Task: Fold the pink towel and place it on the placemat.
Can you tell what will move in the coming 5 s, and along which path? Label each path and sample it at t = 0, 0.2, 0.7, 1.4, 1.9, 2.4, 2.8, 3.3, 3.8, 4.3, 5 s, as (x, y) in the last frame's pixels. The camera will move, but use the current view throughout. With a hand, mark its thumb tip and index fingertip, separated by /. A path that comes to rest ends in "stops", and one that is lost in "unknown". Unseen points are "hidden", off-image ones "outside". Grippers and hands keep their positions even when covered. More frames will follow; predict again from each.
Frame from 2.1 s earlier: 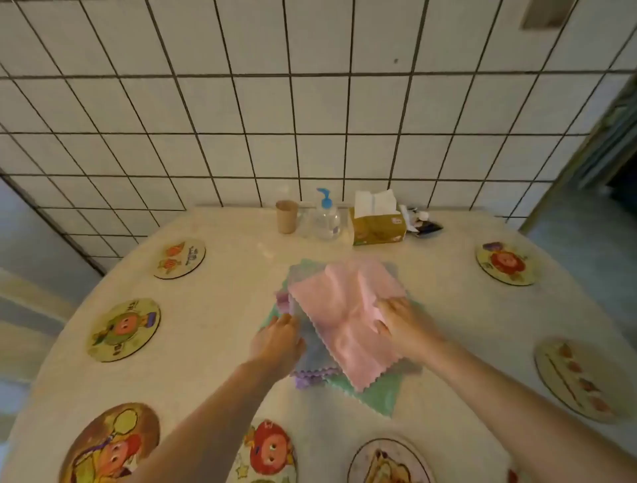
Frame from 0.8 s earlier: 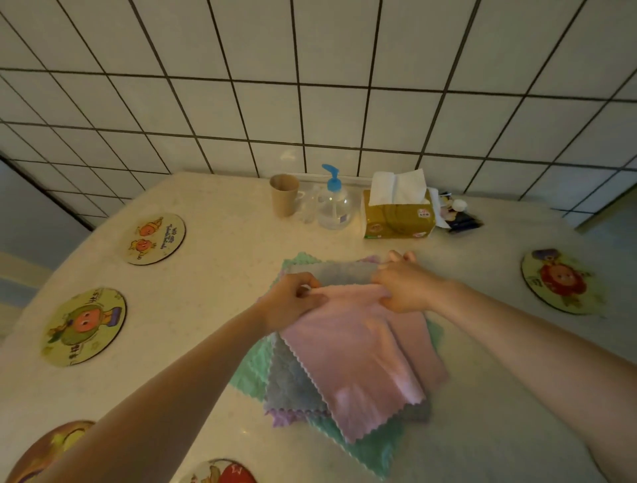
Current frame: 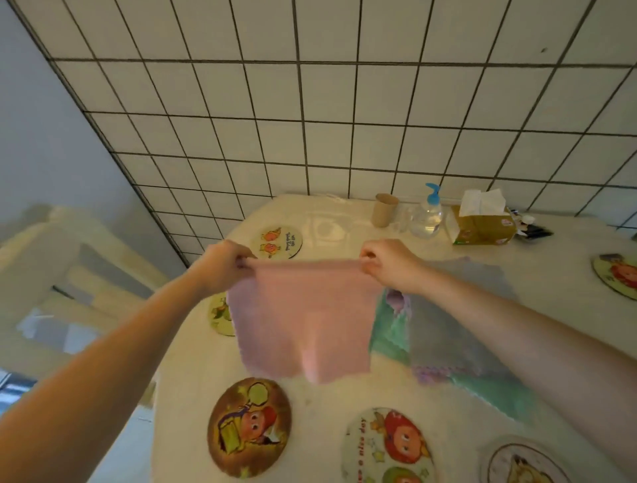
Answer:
pink towel with green reverse: (306, 317) (282, 273) (294, 367) (298, 385) (300, 374) (300, 373) (298, 368) (304, 355) (304, 356) (303, 363) (315, 409)
left hand: (250, 269)/(249, 272) (213, 243)/(223, 237) (234, 415)/(249, 413) (242, 372)/(239, 368) (247, 351)/(241, 356) (249, 347)/(246, 343) (248, 337)/(241, 338) (295, 377)/(298, 353) (263, 409)/(255, 376) (338, 418)/(333, 377) (304, 468)/(313, 433)
right hand: (361, 265)/(362, 268) (343, 237)/(342, 236) (365, 412)/(351, 410) (359, 361)/(363, 366) (354, 342)/(357, 349) (352, 339)/(354, 333) (353, 339)/(359, 341) (344, 360)/(337, 340) (384, 427)/(352, 398) (362, 410)/(346, 407) (369, 433)/(337, 425)

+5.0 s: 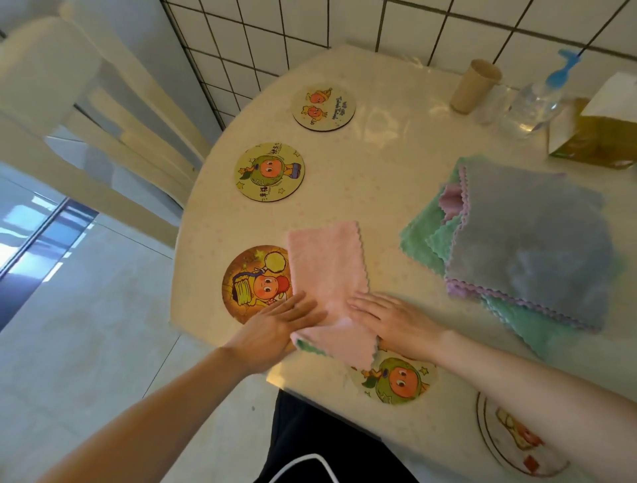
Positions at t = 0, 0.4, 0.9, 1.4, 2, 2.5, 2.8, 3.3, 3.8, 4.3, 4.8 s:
pink towel with green reverse: (330, 289) (332, 265) (330, 260) (329, 261) (330, 261) (326, 260) (332, 247) (326, 111) (325, 109) (323, 109) (323, 104)
left hand: (308, 335)/(323, 309) (303, 245)/(295, 272) (291, 229)/(297, 249) (302, 249)/(291, 225) (314, 275)/(294, 236) (299, 261)/(290, 259) (303, 232)/(300, 242) (301, 92)/(297, 89) (302, 95)/(297, 95) (296, 102)/(288, 93) (377, 181)/(376, 168)
right hand: (380, 324)/(349, 308) (355, 260)/(353, 255) (353, 223)/(356, 230) (349, 222)/(357, 227) (355, 218)/(362, 216) (349, 259)/(365, 243) (354, 233)/(361, 242) (350, 104)/(353, 105) (348, 95)/(348, 93) (368, 108)/(368, 109) (444, 202)/(441, 196)

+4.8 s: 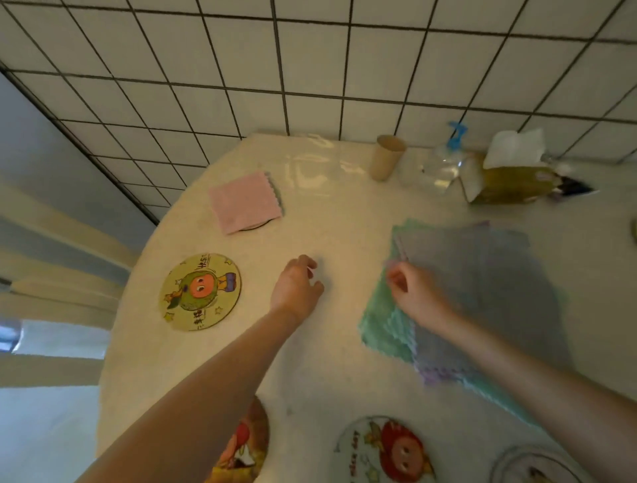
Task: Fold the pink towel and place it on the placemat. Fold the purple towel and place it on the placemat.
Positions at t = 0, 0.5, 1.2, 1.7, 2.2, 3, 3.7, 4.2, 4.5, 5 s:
purple towel with gray reverse: (483, 297) (483, 297) (463, 292) (469, 280) (450, 247) (287, 211) (292, 350) (297, 324) stops
left hand: (318, 281)/(314, 265) (421, 347)/(433, 316) (414, 347)/(424, 327) (443, 322)/(438, 310) (404, 239)/(410, 238) (136, 248)/(133, 221) (195, 476)/(215, 444) (202, 329)/(199, 343) (209, 312)/(211, 322) (197, 306)/(194, 307)
right hand: (391, 286)/(386, 279) (443, 383)/(467, 370) (434, 359)/(439, 352) (477, 305)/(480, 310) (590, 181)/(563, 186) (367, 219)/(358, 208) (375, 432)/(358, 422) (353, 305)/(356, 308) (349, 292)/(350, 294) (351, 283)/(358, 283)

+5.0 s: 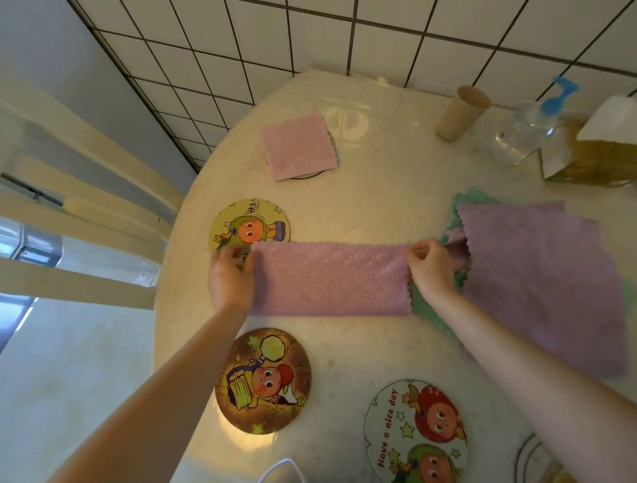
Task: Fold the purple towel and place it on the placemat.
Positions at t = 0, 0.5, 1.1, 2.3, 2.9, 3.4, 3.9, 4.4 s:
purple towel with gray reverse: (330, 279) (330, 279) (329, 283) (314, 338) (315, 323) stops
left hand: (250, 252)/(244, 251) (313, 345)/(306, 307) (300, 339)/(292, 302) (301, 381)/(294, 390) (277, 304)/(279, 322) (295, 347)/(284, 307) (297, 361)/(278, 310) (286, 321)/(260, 297)
right hand: (407, 249)/(412, 250) (397, 343)/(362, 311) (401, 327)/(392, 317) (344, 385)/(334, 372) (342, 293)/(345, 303) (338, 293)/(352, 302) (328, 350)/(365, 308) (349, 327)/(357, 326)

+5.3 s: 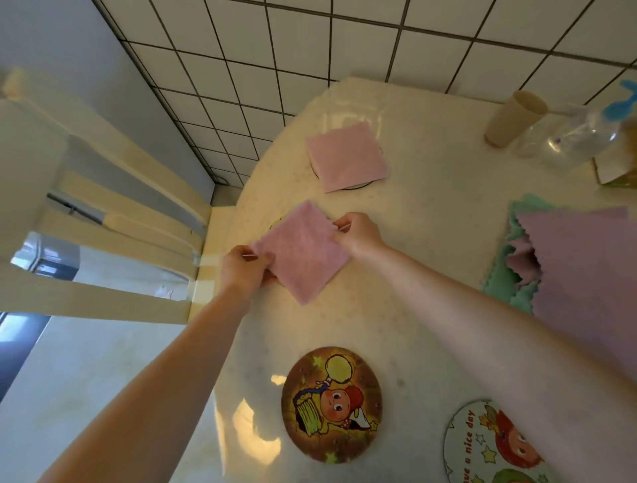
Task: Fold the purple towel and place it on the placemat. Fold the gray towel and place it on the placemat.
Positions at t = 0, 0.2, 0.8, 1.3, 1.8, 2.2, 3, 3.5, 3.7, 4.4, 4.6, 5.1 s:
gray towel with purple reverse: (587, 281) (587, 281) (587, 281) (587, 281) (587, 281) (589, 285) (576, 208) (447, 354) (425, 400) (427, 385) (418, 370) (409, 362)
left hand: (271, 253)/(264, 252) (268, 250)/(257, 252) (287, 274)/(282, 248) (475, 351)/(476, 326) (578, 371)/(570, 346) (560, 349)/(550, 351) (579, 228)/(600, 246) (417, 470)/(418, 440) outside (368, 404)/(364, 406) (360, 356)/(360, 364) (354, 326)/(351, 335)
right hand: (330, 231)/(332, 228) (327, 228)/(329, 224) (399, 265)/(396, 257) (578, 335)/(566, 326) (626, 381)/(632, 369) (603, 373)/(611, 352) outside (597, 455)/(560, 416) outside (564, 430)/(561, 434) (537, 374)/(535, 376) (513, 344)/(514, 354)

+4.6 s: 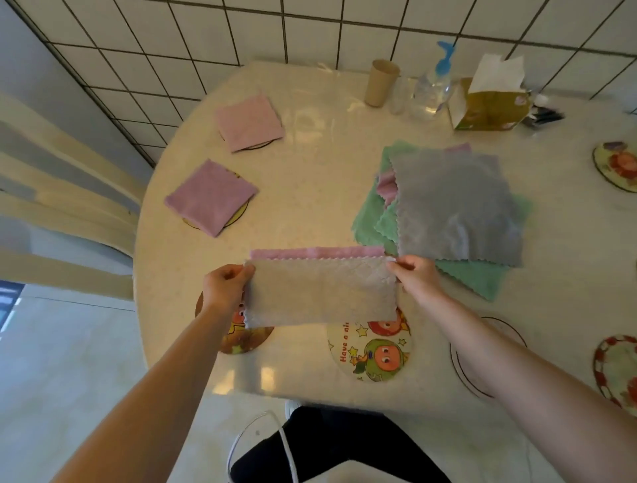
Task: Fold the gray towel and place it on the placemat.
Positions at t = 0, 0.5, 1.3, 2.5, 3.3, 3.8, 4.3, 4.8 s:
gray towel with purple reverse: (320, 289) (317, 284) (319, 280) (315, 304) (300, 315) (298, 308) stops
left hand: (252, 266)/(252, 272) (254, 250)/(252, 259) (320, 330)/(325, 293) (341, 340)/(350, 307) (285, 352)/(283, 362) (261, 312)/(265, 328) (279, 325)/(272, 307) (268, 310)/(256, 302)
right hand: (387, 261)/(387, 264) (380, 249)/(382, 257) (354, 322)/(331, 305) (364, 344)/(354, 348) (336, 339)/(329, 339) (328, 293)/(335, 305) (317, 286)/(331, 290) (313, 288)/(324, 284)

